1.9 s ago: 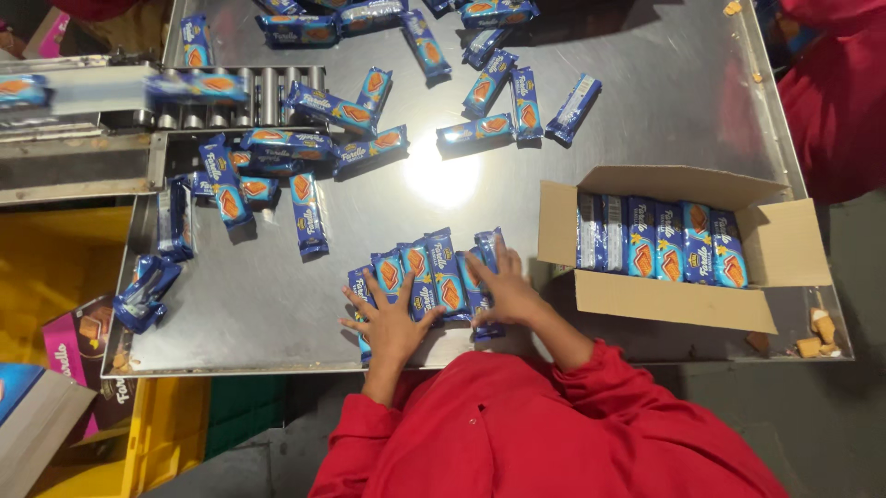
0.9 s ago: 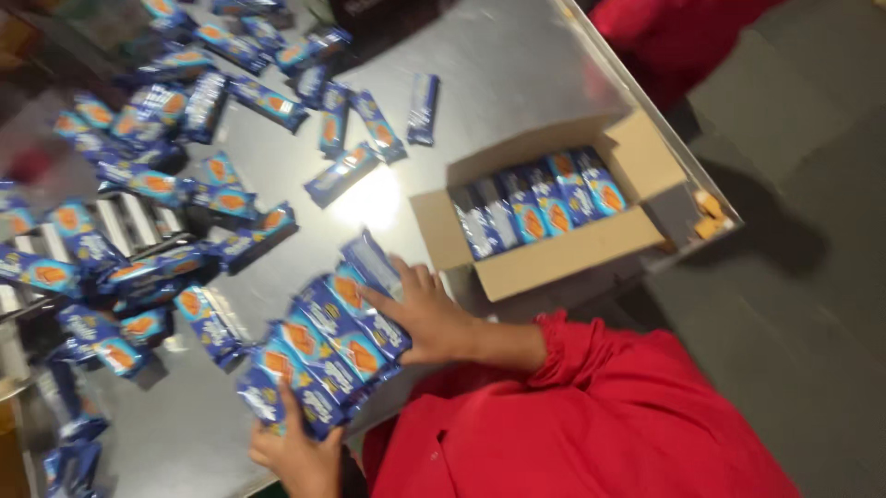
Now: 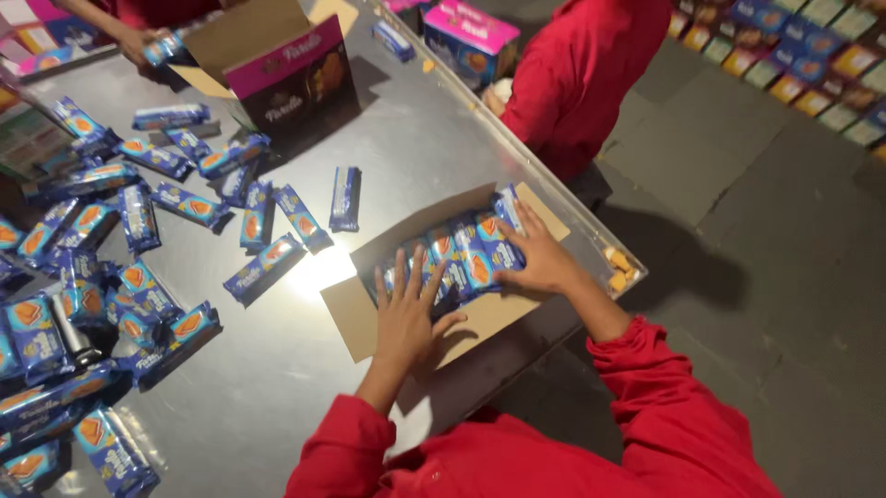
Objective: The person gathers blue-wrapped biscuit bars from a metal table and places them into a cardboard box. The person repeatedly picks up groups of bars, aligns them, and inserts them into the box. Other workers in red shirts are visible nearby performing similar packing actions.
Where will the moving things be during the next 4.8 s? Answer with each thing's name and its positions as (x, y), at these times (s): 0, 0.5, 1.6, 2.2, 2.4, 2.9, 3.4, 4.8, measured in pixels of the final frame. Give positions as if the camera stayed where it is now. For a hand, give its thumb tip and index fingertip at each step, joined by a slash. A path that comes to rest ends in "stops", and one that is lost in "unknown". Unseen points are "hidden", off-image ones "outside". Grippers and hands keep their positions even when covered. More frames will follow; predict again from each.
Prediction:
row of blue biscuit bars: (450, 259) (466, 263) (454, 301) (465, 245) (428, 117) (379, 57) (379, 57) hidden
open cardboard biscuit box: (446, 277) (446, 277) (446, 277) (470, 250) (417, 128) (242, 147) stops
brown and pink cardboard box: hidden hidden (170, 452) (165, 439) (168, 457) (189, 442) (329, 409) (378, 329)
left hand: (462, 316)/(435, 261) (470, 317)/(433, 265) (459, 360)/(435, 308) (275, 422)/(213, 407) (256, 438)/(195, 416) (226, 487)/outside (328, 441)/(344, 391) (341, 406)/(337, 397)
right hand: (496, 273)/(494, 220) (510, 257)/(497, 230) (484, 321)/(475, 264) (466, 304)/(485, 255) (413, 173)/(435, 126) (270, 416)/(257, 360) (393, 393)/(347, 362) (453, 308)/(466, 273)

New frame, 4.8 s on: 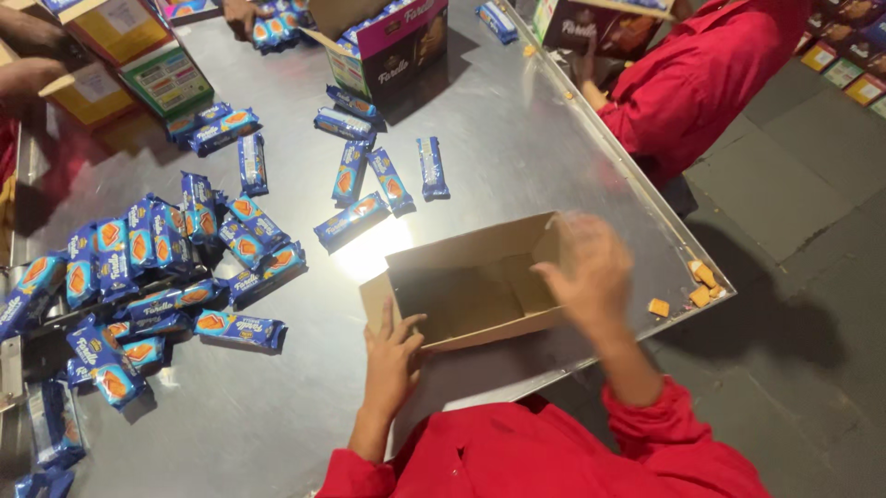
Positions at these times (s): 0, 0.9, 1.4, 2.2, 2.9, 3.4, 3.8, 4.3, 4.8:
brown and pink cardboard box: (473, 284) (516, 295) (443, 325) stops
group of blue biscuit bars: hidden hidden hidden (315, 342) (303, 404) (255, 452) (183, 474) (187, 474) (266, 437)
blue biscuit bar: hidden hidden hidden hidden (49, 410) (49, 410) (49, 410) (75, 399) (241, 432)
left hand: (423, 352)/(421, 343) (472, 370)/(479, 324) (146, 343)/(79, 343) (288, 368)/(238, 343) (300, 429)/(241, 449) (313, 424)/(271, 413) (249, 446)/(204, 435) (247, 448)/(198, 438) (315, 435)/(267, 412)
right hand: (542, 276)/(561, 244) (601, 256)/(620, 248) (287, 317)/(277, 274) (379, 379)/(350, 331) (339, 393)/(322, 360) (214, 420)/(176, 407) (229, 374)/(229, 363) (199, 390)/(168, 371) (335, 354)/(314, 332)

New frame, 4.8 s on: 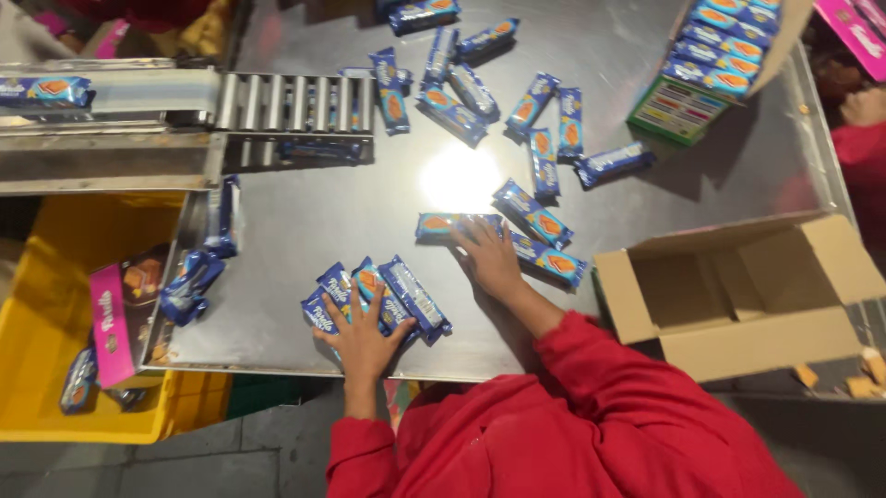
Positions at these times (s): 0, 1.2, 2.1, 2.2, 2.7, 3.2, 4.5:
group of blue biscuit bars: (374, 304) (417, 274) (488, 308) (488, 304) (475, 289) (461, 286) (685, 234)
blue biscuit bar: (415, 297) (461, 286) (509, 330) (511, 324) (513, 311) hidden hidden
left hand: (413, 322)/(380, 284) (423, 303)/(378, 272) (483, 352)/(438, 305) (485, 361)/(446, 299) (490, 353)/(464, 286) (467, 338)/(445, 278) (667, 254)/(667, 228)
right hand: (456, 262)/(448, 233) (483, 206)/(502, 173) (505, 367)/(508, 294) (499, 360)/(506, 288) (503, 356)/(501, 280) (502, 326)/(505, 262) (693, 259)/(701, 212)

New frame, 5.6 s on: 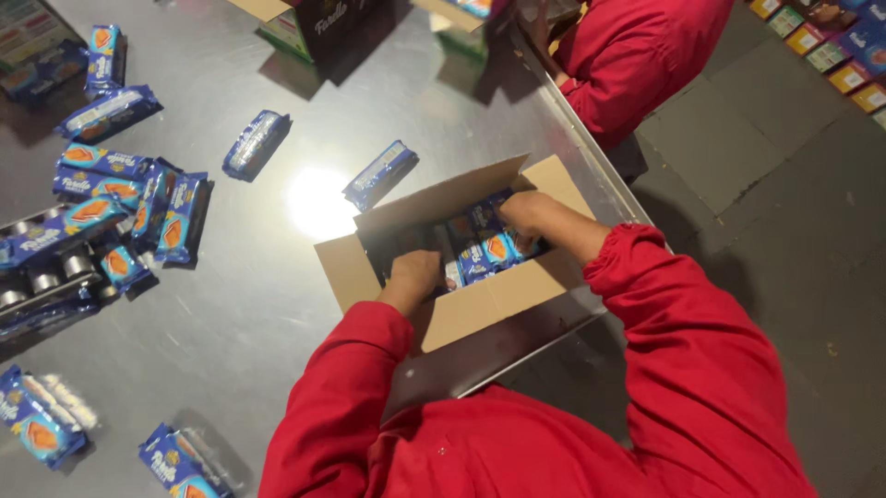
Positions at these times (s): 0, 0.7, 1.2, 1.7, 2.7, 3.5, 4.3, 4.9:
brown and pink cardboard box: (454, 252) (454, 252) (454, 252) (454, 252) (433, 267) (453, 256) stops
group of blue biscuit bars: (473, 249) (470, 260) (464, 267) (451, 266) (451, 255) (451, 265) stops
bunch of blue biscuit bars: hidden hidden hidden hidden hidden hidden (232, 394) (151, 475)
blue biscuit bar: (180, 466) (180, 466) (180, 466) (180, 466) (180, 466) (253, 371) (261, 371) hidden
left hand: (454, 284)/(435, 270) (416, 261)/(417, 257) (402, 270)/(403, 270) (377, 279)/(379, 277) (379, 349)/(363, 315) (164, 363)/(103, 365) (247, 396)/(203, 384) (207, 459)/(132, 476)
right hand: (529, 246)/(526, 229) (491, 283)/(489, 260) (447, 280)/(447, 259) (393, 293)/(407, 282) (401, 296)/(407, 272) (238, 404)/(224, 361) (252, 412)/(243, 368) (163, 428)/(161, 391)

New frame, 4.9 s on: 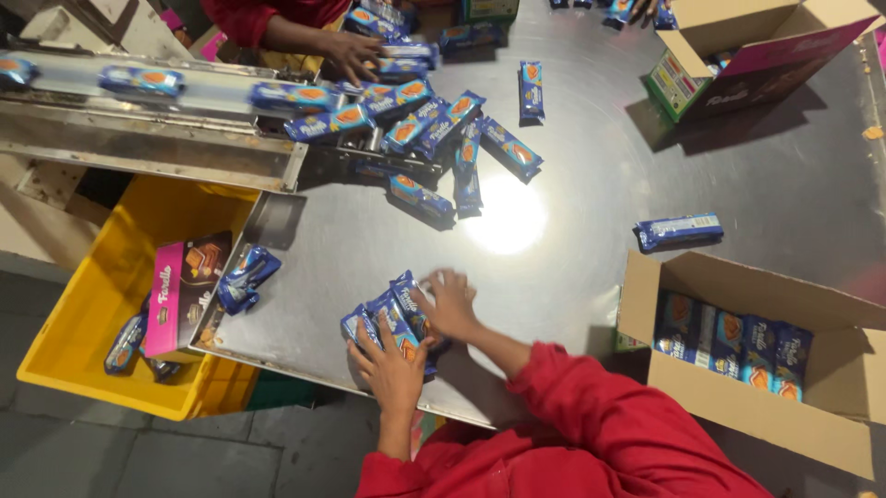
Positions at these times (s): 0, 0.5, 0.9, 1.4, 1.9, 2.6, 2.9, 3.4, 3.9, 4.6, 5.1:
brown and pink cardboard box: (748, 349) (748, 349) (748, 349) (748, 349) (748, 349) (748, 349) (748, 349) (748, 349) (732, 359) (733, 389) (729, 389)
bunch of blue biscuit bars: (392, 321) (397, 310) (408, 313) (443, 314) (467, 322) (740, 326) (727, 302) (715, 316) (706, 348) (705, 379) (705, 377)
pair of blue biscuit bars: (444, 188) (484, 209) (495, 294) (481, 300) hidden hidden hidden hidden hidden hidden hidden
blue biscuit bar: hidden hidden hidden (425, 208) (425, 208) (425, 208) (425, 208) (425, 208) (425, 208) (425, 208) (459, 254)
left hand: (430, 339)/(387, 313) (441, 333)/(409, 299) (449, 342)/(420, 305) (462, 368)/(415, 308) (454, 386)/(449, 322) (726, 358)/(737, 304) (717, 323)/(710, 289) (662, 303)/(681, 279) (691, 383)/(689, 336) (693, 367)/(719, 346) (485, 271)/(474, 245)
right hand: (413, 296)/(423, 271) (473, 247)/(469, 217) (482, 325)/(492, 296) (475, 325)/(496, 280) (504, 353)/(492, 306) (762, 367)/(767, 315) (732, 340)/(750, 292) (749, 358)/(771, 315) (719, 375)/(754, 359) (710, 393)/(757, 371) (743, 412)/(784, 393)

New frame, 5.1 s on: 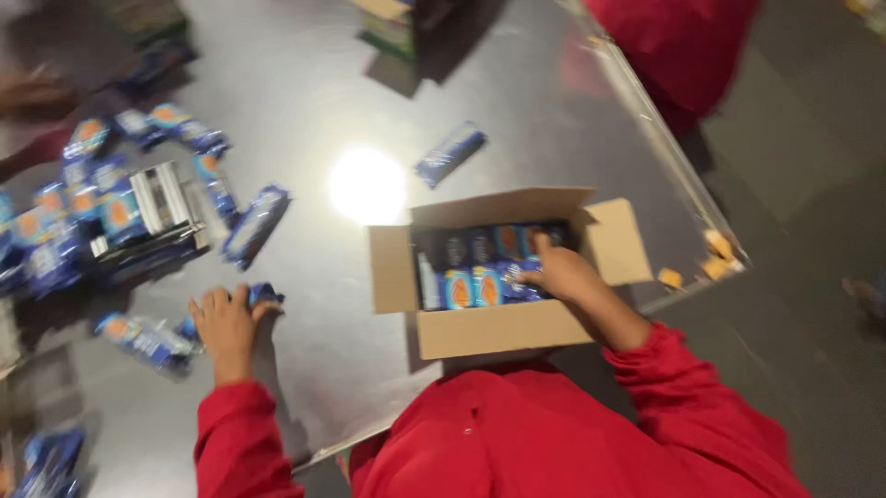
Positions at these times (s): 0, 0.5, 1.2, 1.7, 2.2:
brown and pink cardboard box: (501, 273) (480, 266) stops
bunch of blue biscuit bars: (487, 273) (516, 261) (462, 265) (460, 262) (467, 258)
blue biscuit bar: (235, 307) (450, 270) hidden hidden hidden
left hand: (273, 306)/(245, 290) (455, 300)/(456, 272) (505, 288)/(513, 249) (506, 290)/(514, 251) (512, 285)/(521, 244)
right hand: (524, 280)/(543, 245) (478, 329)/(488, 266) (521, 256)/(535, 251) (541, 282)/(548, 273) (549, 267)/(547, 259)

